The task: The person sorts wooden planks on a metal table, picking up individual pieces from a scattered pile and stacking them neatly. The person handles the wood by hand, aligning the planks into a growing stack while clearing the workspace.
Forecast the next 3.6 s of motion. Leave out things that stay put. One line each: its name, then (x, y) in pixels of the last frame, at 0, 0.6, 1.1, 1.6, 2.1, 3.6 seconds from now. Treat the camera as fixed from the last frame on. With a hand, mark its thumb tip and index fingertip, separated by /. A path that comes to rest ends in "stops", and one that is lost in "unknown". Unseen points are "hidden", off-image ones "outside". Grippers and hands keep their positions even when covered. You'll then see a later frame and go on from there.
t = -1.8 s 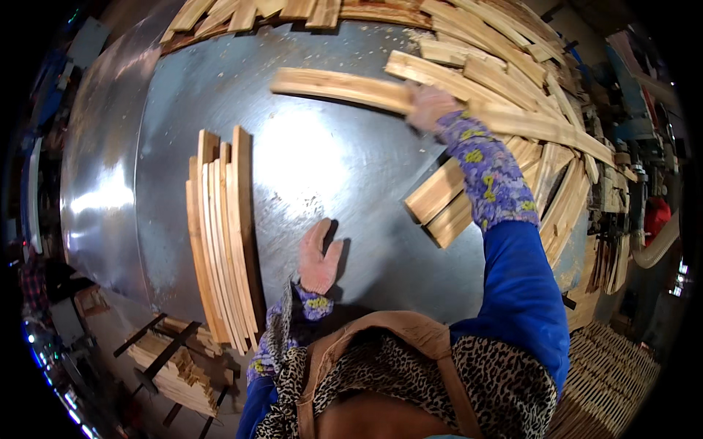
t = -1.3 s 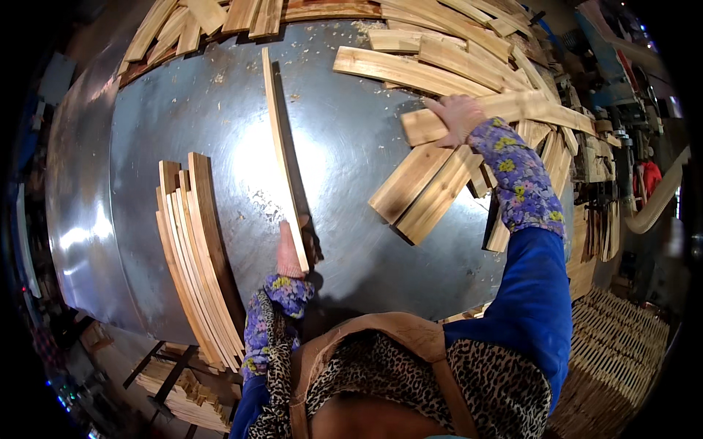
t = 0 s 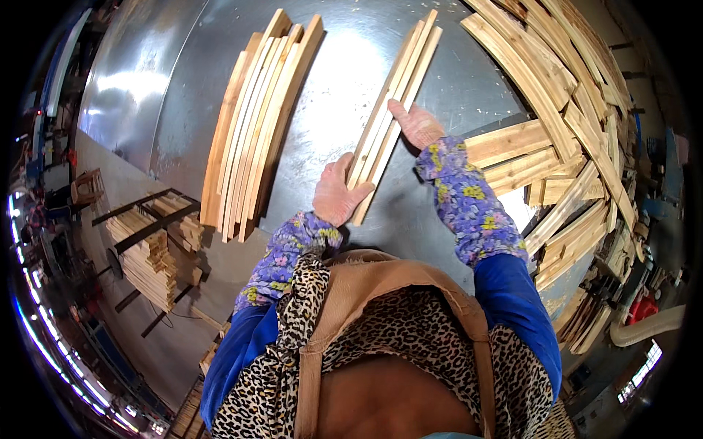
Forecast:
pale wooden plank: (386, 106) (277, 117) (277, 117) (277, 117) hidden hidden
pale wooden plank: (394, 112) (283, 132) (283, 132) (283, 132) hidden hidden
short pale wooden plank: (400, 125) (287, 152) (287, 152) (287, 152) hidden hidden
dark-streaked wooden plank: (525, 82) (525, 82) (436, 77) (352, 102) (341, 58) (356, 104)
tan wooden plank: hidden hidden (488, 37) (437, 37) (338, 152) (368, 111)
left hand: (369, 185)/(345, 154) (335, 177)/(318, 149) (388, 140)/(387, 132) (352, 144)/(350, 139) (333, 86)/(329, 77) (330, 205)/(320, 157)
right hand: (393, 99)/(407, 103) (319, 160)/(319, 144) (459, 95)/(470, 87) (458, 85)/(477, 70) (296, 192)/(300, 167) (341, 112)/(346, 112)

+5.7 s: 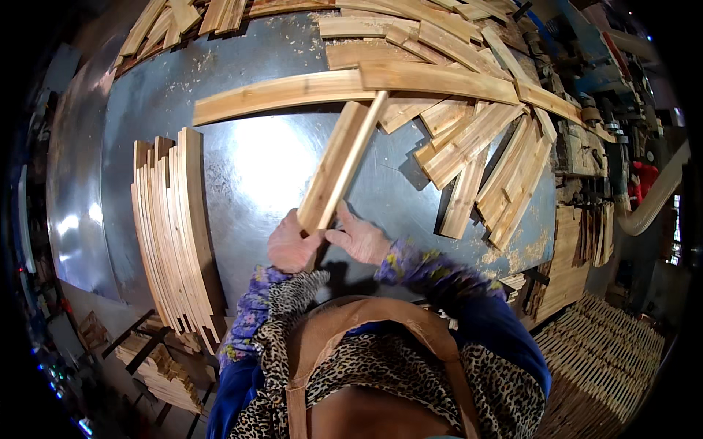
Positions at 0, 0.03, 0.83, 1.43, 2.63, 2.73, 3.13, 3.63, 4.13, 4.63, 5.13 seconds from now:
knotty brown wooden plank: (332, 165) (330, 165) (346, 192) (258, 194) hidden hidden hidden hidden hidden hidden hidden
light wooden plank: (354, 160) (351, 162) (357, 191) (265, 196) hidden hidden hidden hidden hidden hidden hidden
long golden wooden plank: (283, 93) (283, 93) (215, 118) (310, 173) (227, 192) (224, 220) (213, 214) (213, 214) (213, 214) (213, 214) hidden
wide plank with dark knot: (437, 79) (437, 79) (230, 99) (299, 162) (189, 213) (181, 213) (171, 201) (172, 215) stops
knotty tan wooden plank: hidden hidden hidden hidden (197, 159) (197, 159) (218, 100) (196, 148) (218, 226) (216, 218) (210, 220)
pale wooden plank: hidden hidden hidden hidden hidden hidden hidden hidden (380, 102) (243, 230) (219, 205)
orange-grained wooden plank: hidden hidden hidden hidden hidden hidden hidden (334, 133) (334, 133) (334, 133) (351, 134)
left hand: (323, 230)/(303, 216) (321, 233)/(301, 219) (367, 249)/(355, 217) (281, 281)/(276, 245) (195, 286)/(194, 257) (185, 282)/(184, 257) (197, 275)/(190, 265) (247, 194)/(257, 190) (250, 265)/(249, 260) (238, 280)/(222, 269) (267, 253)/(247, 227)
right hand: (330, 233)/(340, 199) (335, 227)/(339, 194) (293, 118)/(284, 77) (319, 195)/(307, 200) (234, 273)/(240, 250) (237, 266)/(246, 242) (331, 98)/(317, 63) (275, 191)/(284, 195) (380, 147)/(414, 143) (265, 244)/(268, 235) (361, 127)/(373, 127)

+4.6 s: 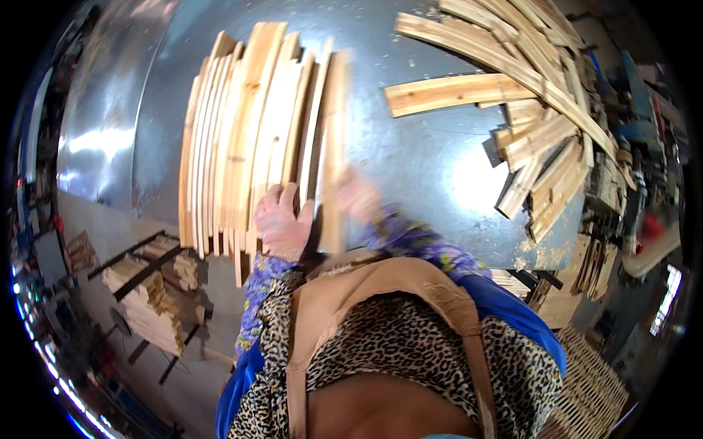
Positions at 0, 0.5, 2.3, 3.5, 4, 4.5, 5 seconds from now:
knotty tan wooden plank: (315, 126) (297, 130) hidden hidden hidden hidden hidden
pale wooden plank: (335, 148) (312, 118) hidden hidden hidden hidden hidden
orange-grained wooden plank: (456, 91) (460, 95) (306, 135) hidden hidden hidden hidden
broad tan wooden plank: hidden hidden (476, 92) (329, 127) (329, 127) (329, 127) hidden
broad grained wooden plank: hidden hidden hidden (497, 157) (380, 140) (347, 123) (337, 107)
knotty wooden plank: hidden hidden hidden (511, 218) (419, 188) (411, 161) (377, 107)
left hand: (304, 204)/(288, 189) (350, 180)/(338, 148) (317, 220)/(298, 194) (304, 178)/(286, 159) (392, 172)/(388, 168) (338, 185)/(320, 162) (344, 186)/(331, 160)
right hand: (340, 175)/(341, 168) (456, 95)/(460, 99) (441, 119)/(440, 120) (488, 181)/(496, 182) (410, 207)/(412, 197) (397, 194)/(400, 183) (488, 99)/(490, 77)

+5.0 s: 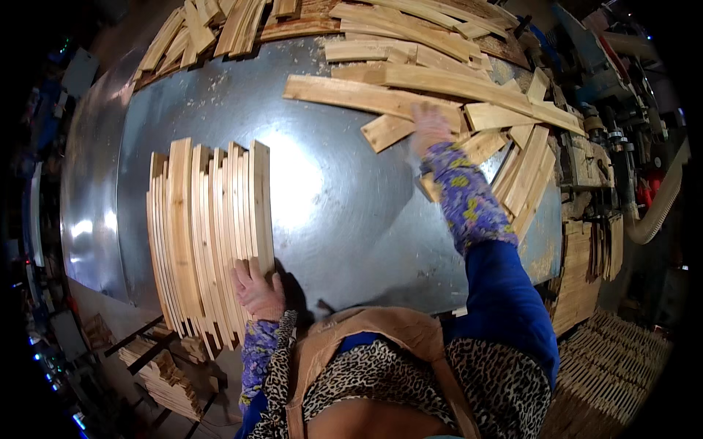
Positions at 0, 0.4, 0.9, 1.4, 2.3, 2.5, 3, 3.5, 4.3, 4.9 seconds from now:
long tan wooden plank: (371, 101) (341, 138) (282, 154) (264, 172) (297, 168) (257, 208) (252, 227) hidden hidden hidden
long pale wooden plank: (412, 11) (412, 11) (412, 11) outside (354, 136) (276, 200) (259, 206) (259, 206) hidden hidden
wide tan wooden plank: hidden hidden hidden hidden (452, 205) (452, 205) (452, 205) (451, 195) (288, 225) hidden
golden wooden plank: hidden hidden hidden hidden hidden hidden hidden hidden (389, 171) (275, 197)
left hand: (277, 279)/(255, 260) (347, 193)/(356, 190) (297, 219)/(292, 216) (283, 251)/(287, 254) (291, 220)/(288, 213) (281, 259)/(267, 243) (279, 290)/(260, 264) (342, 227)/(330, 198) (362, 278)/(351, 251) (299, 316)/(295, 302)
right hand: (403, 137)/(398, 112) (375, 199)/(380, 197) (389, 22)/(403, 19) (370, 25)/(392, 20) (361, 209)/(370, 176) (302, 271)/(301, 231) (380, 286)/(383, 272) (412, 270)/(420, 245) (368, 217)/(371, 204) (297, 240)/(311, 209)

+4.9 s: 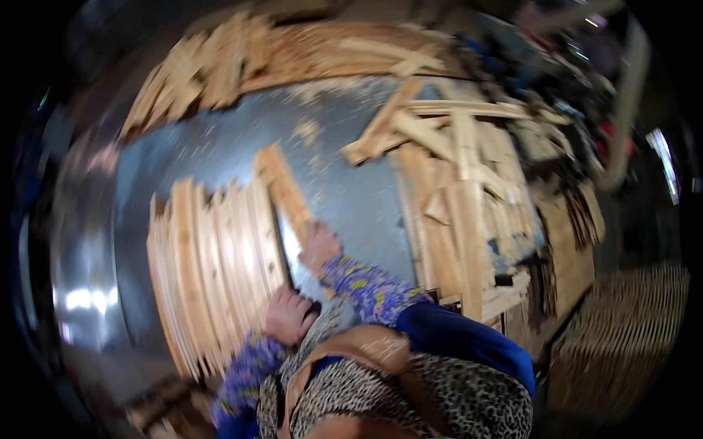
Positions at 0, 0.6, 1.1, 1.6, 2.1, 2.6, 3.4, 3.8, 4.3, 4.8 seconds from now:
stack of aligned wooden planks: (214, 269) (214, 269) (214, 269) (214, 269) (214, 269) (214, 269) (214, 269) (214, 269) (249, 277) (291, 256)
golden wooden plank: (288, 200) (305, 232) (305, 232) (305, 232) hidden hidden hidden hidden hidden hidden
long brown wooden plank: hidden (419, 214) (405, 224) (320, 232) (296, 224) (276, 232) hidden hidden hidden hidden
light wooden plank: hidden hidden (474, 230) (471, 227) (364, 237) (291, 235) hidden hidden hidden hidden
long cream wooden plank: hidden (475, 167) (475, 167) (475, 167) (475, 167) (466, 157) (301, 210) hidden hidden hidden
wide cream wooden plank: hidden (449, 152) (449, 152) (449, 152) (449, 152) (449, 152) (459, 146) (318, 230) (303, 239) hidden
left hand: (315, 314)/(309, 301) (305, 290)/(294, 270) (352, 261)/(338, 247) (333, 262)/(317, 263) (315, 275)/(296, 271) (303, 294)/(278, 270) (304, 278)/(288, 255) (304, 282)/(281, 268) (257, 352)/(239, 366) (286, 312)/(273, 316)
right hand: (302, 250)/(312, 222) (415, 257)/(433, 236) (433, 259)/(427, 247) (454, 257)/(472, 237) (350, 231)/(352, 213) (454, 194)/(473, 181) (435, 170)/(432, 146) (299, 221)/(308, 216) (298, 217)/(308, 206) (326, 186)/(321, 196)

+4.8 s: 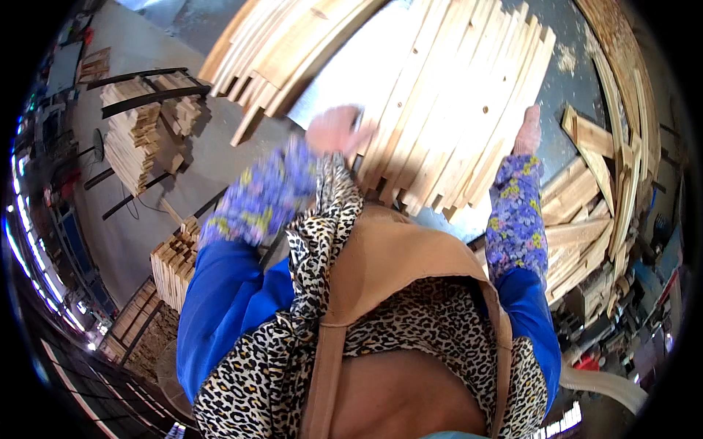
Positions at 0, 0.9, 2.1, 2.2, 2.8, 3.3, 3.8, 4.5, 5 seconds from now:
stack of aligned wooden planks: (445, 99) (625, 107) (350, 35) (346, 29) outside outside outside stops
wide plank with dark knot: (302, 33) hidden outside outside outside outside outside stops
reddish wooden plank: (592, 131) (592, 131) (592, 131) (592, 131) (592, 131) (592, 131) (592, 131) (579, 115) (481, 119)
yellowish wooden plank: hidden hidden hidden hidden hidden hidden (598, 147) (610, 174) (518, 167)
right hand: (531, 103)/(511, 97) (675, 213)/(676, 158) (456, 101)/(443, 94) (453, 96)/(440, 90) outside (282, 1)/(307, 4) (349, 27)/(375, 26) (558, 104)/(549, 114) (416, 118)/(414, 136)

